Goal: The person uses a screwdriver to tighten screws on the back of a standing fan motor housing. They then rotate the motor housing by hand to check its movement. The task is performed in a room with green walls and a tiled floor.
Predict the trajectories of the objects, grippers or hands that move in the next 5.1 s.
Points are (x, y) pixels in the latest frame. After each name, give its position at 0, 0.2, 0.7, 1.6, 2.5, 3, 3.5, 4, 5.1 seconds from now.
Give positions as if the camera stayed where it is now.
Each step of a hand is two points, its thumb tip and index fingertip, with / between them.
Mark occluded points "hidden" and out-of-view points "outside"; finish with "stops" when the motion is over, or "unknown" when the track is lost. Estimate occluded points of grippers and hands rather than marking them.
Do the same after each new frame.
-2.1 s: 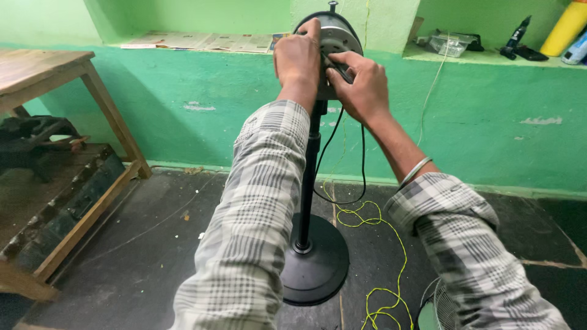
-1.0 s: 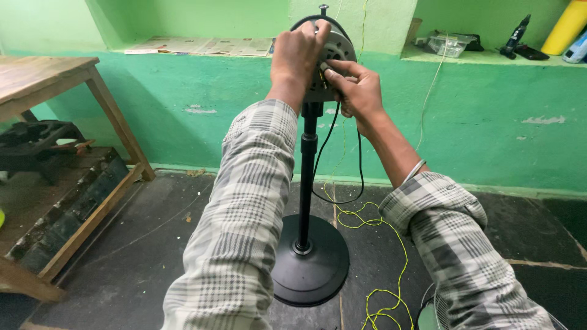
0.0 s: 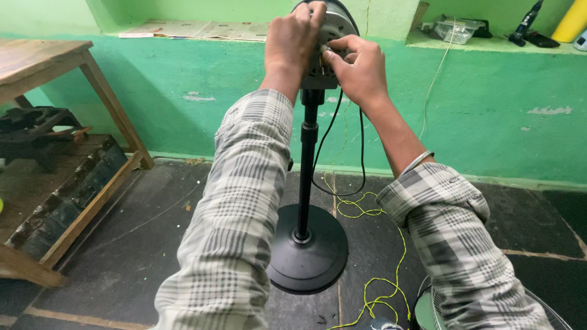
left hand: (301, 40)/(310, 6) (296, 56)/(300, 12) (297, 67)/(325, 2) (307, 55)/(328, 2) (301, 45)/(325, 3) stops
right hand: (326, 53)/(332, 44) (324, 60)/(330, 47) (330, 54)/(332, 50) (328, 60)/(332, 50) (324, 54)/(330, 46) (323, 53)/(330, 43) (327, 53)/(334, 47) (336, 60)/(341, 43) (329, 53)/(338, 43)

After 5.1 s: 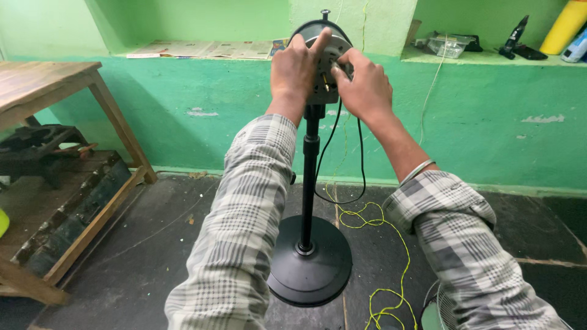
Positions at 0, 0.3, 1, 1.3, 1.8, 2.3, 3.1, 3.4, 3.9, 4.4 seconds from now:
black-handled screwdriver: (342, 72) (340, 77) (343, 72) (342, 73) (343, 75) (333, 82) (344, 85) (346, 80) (345, 81) (349, 68)
left hand: (304, 62)/(325, 22) (303, 61)/(323, 24) (313, 60)/(339, 20) (315, 59)/(336, 20) (309, 60)/(337, 24) (307, 49)/(335, 22) (305, 58)/(335, 23) (307, 53)/(333, 22) (307, 61)/(334, 24) (308, 54)/(334, 22)
right hand: (333, 71)/(342, 61) (332, 76)/(340, 64) (334, 69)/(340, 66) (335, 74)/(342, 66) (335, 76)/(340, 65) (330, 85)/(334, 61) (339, 87)/(340, 62) (341, 82)/(340, 59) (337, 80)/(337, 61) (343, 75)/(344, 58)

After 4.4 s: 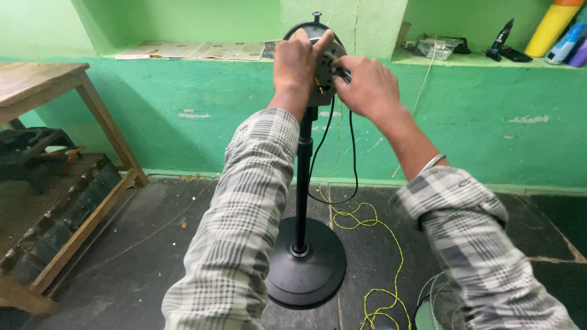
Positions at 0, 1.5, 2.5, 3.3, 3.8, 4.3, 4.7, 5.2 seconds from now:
black-handled screwdriver: (342, 74) (343, 86) (343, 92) (347, 82) stops
left hand: (301, 60)/(327, 29) (302, 72)/(328, 31) (299, 60)/(315, 23) (302, 56)/(310, 26) (302, 58)/(312, 28) (304, 56)/(312, 26) (306, 55)/(314, 23) (310, 48)/(313, 21)
right hand: (336, 80)/(337, 64) (336, 91)/(335, 69) (333, 92)/(335, 68) (335, 80)/(337, 63) stops

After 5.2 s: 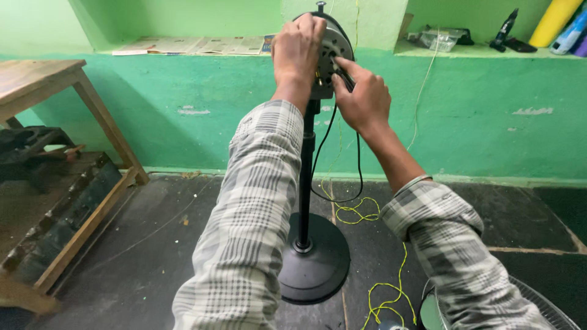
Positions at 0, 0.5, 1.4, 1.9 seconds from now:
left hand: (307, 46)/(308, 17) (303, 53)/(332, 19) (301, 56)/(328, 22) (303, 56)/(326, 23)

